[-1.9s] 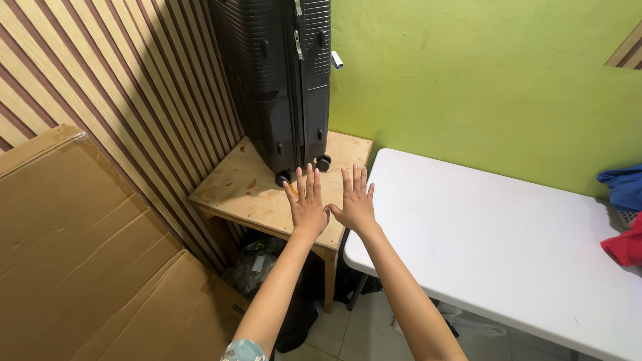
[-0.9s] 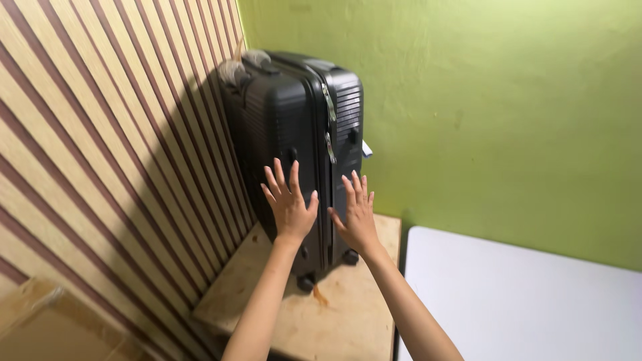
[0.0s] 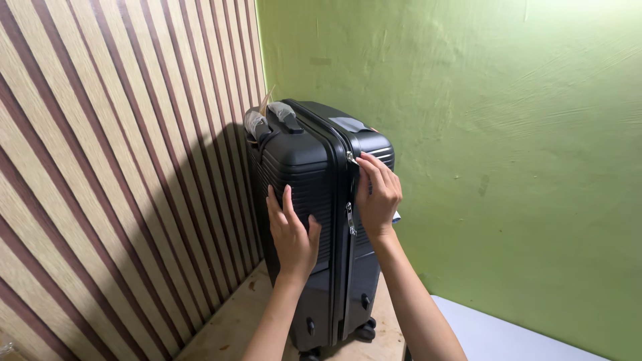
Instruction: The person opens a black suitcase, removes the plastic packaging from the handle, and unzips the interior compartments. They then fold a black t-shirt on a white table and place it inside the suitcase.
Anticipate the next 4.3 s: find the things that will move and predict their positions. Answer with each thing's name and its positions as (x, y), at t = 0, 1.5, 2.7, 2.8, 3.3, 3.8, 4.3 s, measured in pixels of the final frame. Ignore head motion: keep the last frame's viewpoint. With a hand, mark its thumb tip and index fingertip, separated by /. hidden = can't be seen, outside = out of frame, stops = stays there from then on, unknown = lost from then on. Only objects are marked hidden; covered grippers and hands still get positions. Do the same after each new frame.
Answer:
black hard-shell suitcase: (321, 226) (323, 232) (318, 203) (320, 201) (321, 203) (316, 191) (313, 191)
left hand: (311, 216)/(285, 187) (338, 182)/(316, 148) (337, 123)/(332, 116) (337, 127)/(330, 122) (314, 129)/(304, 128) (318, 115)/(311, 116) (306, 115)/(306, 118)
right hand: (363, 168)/(360, 160) (339, 123)/(341, 125) (318, 147)/(340, 122) (315, 157)/(338, 132) (337, 182)/(344, 160) (384, 150)/(380, 138) (328, 155)/(373, 117)

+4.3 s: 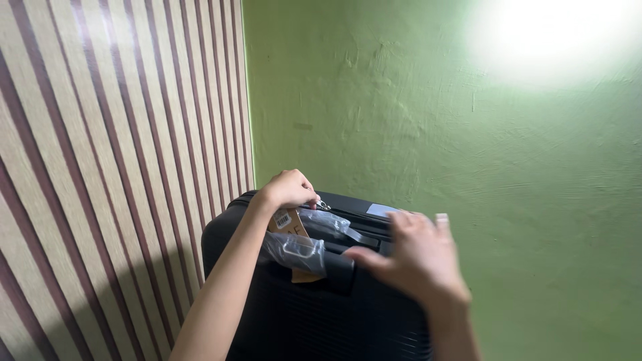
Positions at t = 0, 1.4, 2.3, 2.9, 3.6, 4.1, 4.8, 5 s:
black hard-shell suitcase: (319, 286) (340, 295) (309, 306) (292, 341) outside outside outside outside
left hand: (316, 201)/(315, 203) (296, 212)/(292, 214) (241, 207)/(246, 214) (240, 262)/(244, 279) outside outside outside outside
right hand: (348, 257)/(393, 214) (382, 290)/(372, 221) (391, 225)/(388, 195) (297, 278)/(307, 250) (294, 331)/(289, 309) outside outside outside

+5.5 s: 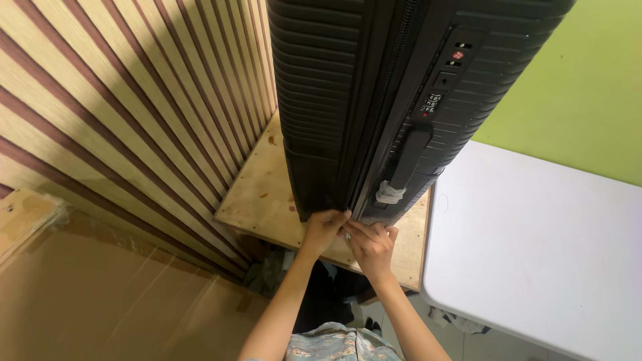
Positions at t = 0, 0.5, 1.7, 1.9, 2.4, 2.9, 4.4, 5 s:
black hard-shell suitcase: (386, 100) (389, 122) (391, 94) (396, 91) (412, 95) (439, 79) (398, 89) (387, 101)
left hand: (350, 213)/(349, 223) (340, 235)/(340, 242) (352, 216)/(298, 219) (364, 204)/(304, 187) (376, 205)/(323, 185) (398, 179)/(339, 144) (392, 64)/(414, 44) (402, 64)/(417, 50)
right hand: (353, 233)/(347, 224) (365, 237)/(378, 232) (396, 186)/(415, 187) (400, 191)/(416, 184) (419, 183)/(433, 182) (462, 123)/(476, 126) outside (434, 26)/(450, 27)

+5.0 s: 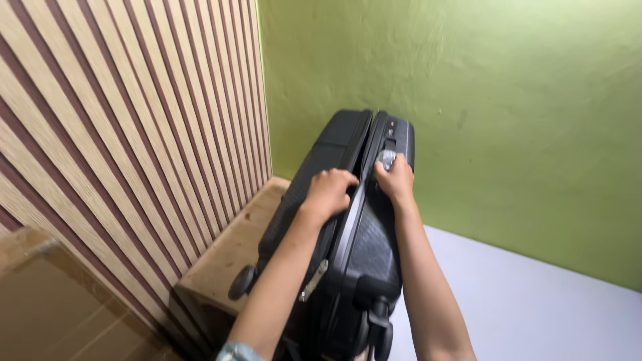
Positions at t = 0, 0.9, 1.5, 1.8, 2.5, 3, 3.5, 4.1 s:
black hard-shell suitcase: (341, 221) (357, 234) (356, 254) (346, 263) (329, 264) (332, 254) (340, 244) (337, 235)
left hand: (345, 194)/(357, 182) (331, 285)/(332, 264) (319, 315)/(325, 299) (310, 345)/(317, 329) (306, 355)/(311, 341) (304, 359)/(305, 354) (305, 357)/(304, 357) outside
right hand: (378, 161)/(392, 161) (348, 302)/(347, 251) (342, 308)/(343, 260) (341, 307)/(344, 265) (342, 331)/(316, 303) (331, 317)/(299, 288) (332, 309)/(297, 301) (313, 317)/(285, 302)

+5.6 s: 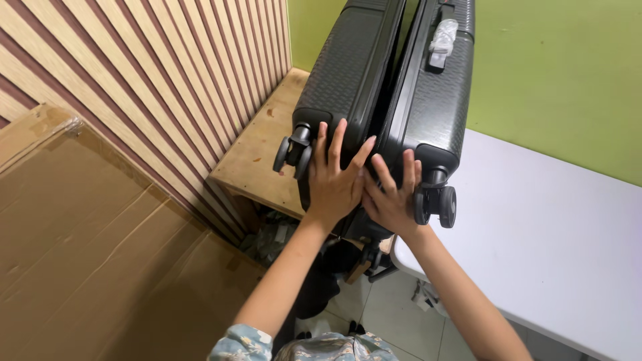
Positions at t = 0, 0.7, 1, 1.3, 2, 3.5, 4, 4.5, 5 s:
black hard-shell suitcase: (383, 110) (382, 106) (381, 106) (380, 106) (384, 125) (396, 152) (398, 153) (400, 152) (391, 154)
left hand: (361, 164)/(371, 140) (339, 194)/(339, 184) (339, 201)/(335, 198) (341, 207)/(335, 206) (333, 216)/(327, 214) (314, 204)/(337, 206) (319, 207)/(343, 207) (366, 229)/(363, 213) (361, 226)/(363, 216)
right hand: (363, 187)/(363, 169) (377, 201)/(372, 187) (373, 206)/(379, 206) (372, 206)/(379, 210) (388, 221)/(391, 224) (424, 246)/(403, 227) (432, 260)/(409, 239) (435, 262)/(420, 245) (432, 262)/(422, 246)

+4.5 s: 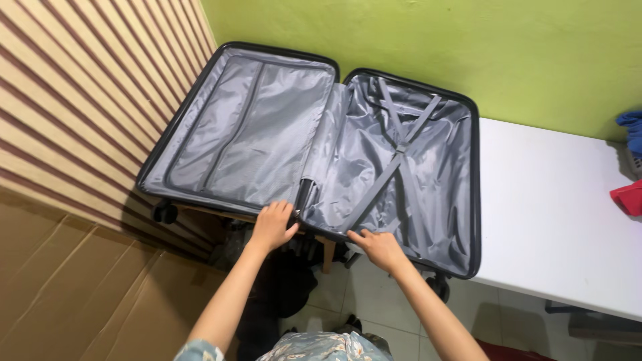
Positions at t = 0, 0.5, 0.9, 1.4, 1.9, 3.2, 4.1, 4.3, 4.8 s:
left hand: (297, 225)/(291, 210) (292, 224)/(292, 214) (293, 222)/(289, 209) (370, 219)/(367, 202) (394, 159)/(387, 158) (395, 156)/(396, 161) (397, 155)/(400, 163) (396, 159)/(400, 163) (401, 184)/(405, 189)
right hand: (365, 244)/(349, 231) (362, 244)/(351, 232) (368, 245)/(360, 236) (412, 223)/(412, 214) (433, 192)/(431, 188) (398, 154)/(398, 157) (401, 154)/(404, 159) (400, 155)/(401, 159) (415, 139)/(418, 143)

